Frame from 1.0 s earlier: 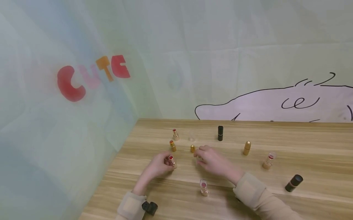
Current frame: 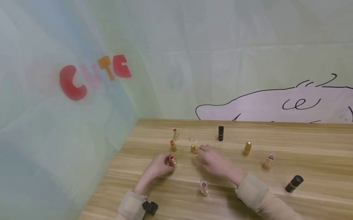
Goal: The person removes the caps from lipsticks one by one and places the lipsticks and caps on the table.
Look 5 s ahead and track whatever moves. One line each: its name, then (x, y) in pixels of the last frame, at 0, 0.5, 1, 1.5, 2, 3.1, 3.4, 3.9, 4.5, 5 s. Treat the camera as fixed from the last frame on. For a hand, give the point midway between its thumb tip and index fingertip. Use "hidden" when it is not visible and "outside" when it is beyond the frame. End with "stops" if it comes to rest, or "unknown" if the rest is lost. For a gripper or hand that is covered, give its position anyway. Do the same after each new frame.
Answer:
rose-gold lipstick: (205, 190) (205, 190) (205, 190) (205, 190) (204, 190) (200, 186) (200, 185) (199, 184) (196, 182) (193, 182)
left hand: (168, 164) (160, 160) (171, 173) (187, 182) (193, 183) (197, 190) (197, 190) (196, 189) (189, 184) (183, 184)
right hand: (189, 158) (191, 157) (191, 163) (192, 173) (191, 178) (192, 183) (192, 184) (192, 182) stops

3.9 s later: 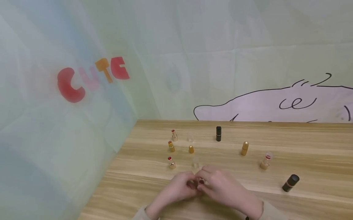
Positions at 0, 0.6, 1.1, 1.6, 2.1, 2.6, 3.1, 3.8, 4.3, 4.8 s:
rose-gold lipstick: (197, 184) (194, 182) (190, 182) (188, 182) (185, 182) (183, 182) (180, 182) (175, 180) stops
clear lipstick cap: (202, 180) (201, 179) (200, 179) (198, 178) (196, 179) (195, 179) (195, 179) (197, 179) (200, 178) (200, 181)
left hand: (194, 189) (187, 184) (181, 184) (178, 183) (176, 184) (175, 183) (172, 183) stops

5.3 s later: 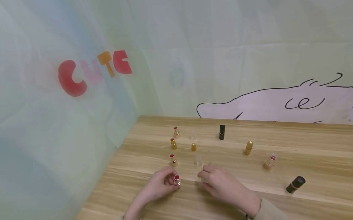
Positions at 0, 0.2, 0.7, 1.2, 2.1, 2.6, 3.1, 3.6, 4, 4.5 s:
left hand: (173, 183) (172, 184) (171, 184) (171, 184) (173, 183) (173, 180) (174, 176) (180, 170) (194, 161) (211, 147)
right hand: (193, 180) (193, 180) (193, 181) (192, 182) (192, 183) (192, 180) (194, 180) (203, 171) (214, 158) (225, 146)

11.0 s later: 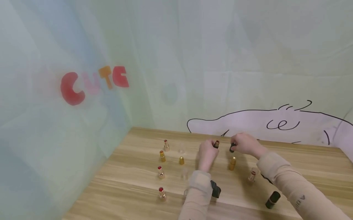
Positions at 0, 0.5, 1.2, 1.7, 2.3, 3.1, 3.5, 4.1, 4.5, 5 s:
gold lipstick: (232, 167) (232, 167) (232, 167) (232, 167) (232, 167) (232, 164) (231, 162) (232, 161) (234, 157) (237, 157)
gold lipstick cap: (233, 161) (233, 161) (233, 161) (233, 161) (233, 161) (233, 158) (233, 158) (236, 156) (240, 153) (246, 153)
left hand: (209, 149) (209, 150) (208, 151) (207, 149) (219, 161) (225, 164) (225, 164) (226, 163) (227, 160) (230, 158)
right hand: (224, 148) (224, 151) (225, 151) (228, 146) (225, 154) (224, 157) (223, 159) (226, 158) (231, 153) (236, 153)

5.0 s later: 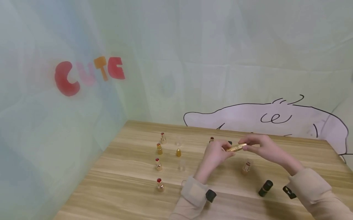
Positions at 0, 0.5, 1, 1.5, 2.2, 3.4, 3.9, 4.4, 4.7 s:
gold lipstick: (233, 149) (232, 149) (233, 150) (231, 151) (229, 149) (225, 153) stops
gold lipstick cap: (242, 145) (242, 145) (243, 147) (246, 145) (248, 146) (244, 154) stops
left hand: (226, 150) (226, 150) (226, 151) (223, 152) (221, 152) (218, 156) (217, 155) stops
right hand: (232, 145) (233, 145) (234, 146) (237, 145) (240, 145) (235, 154) (236, 155) (236, 155) (239, 158)

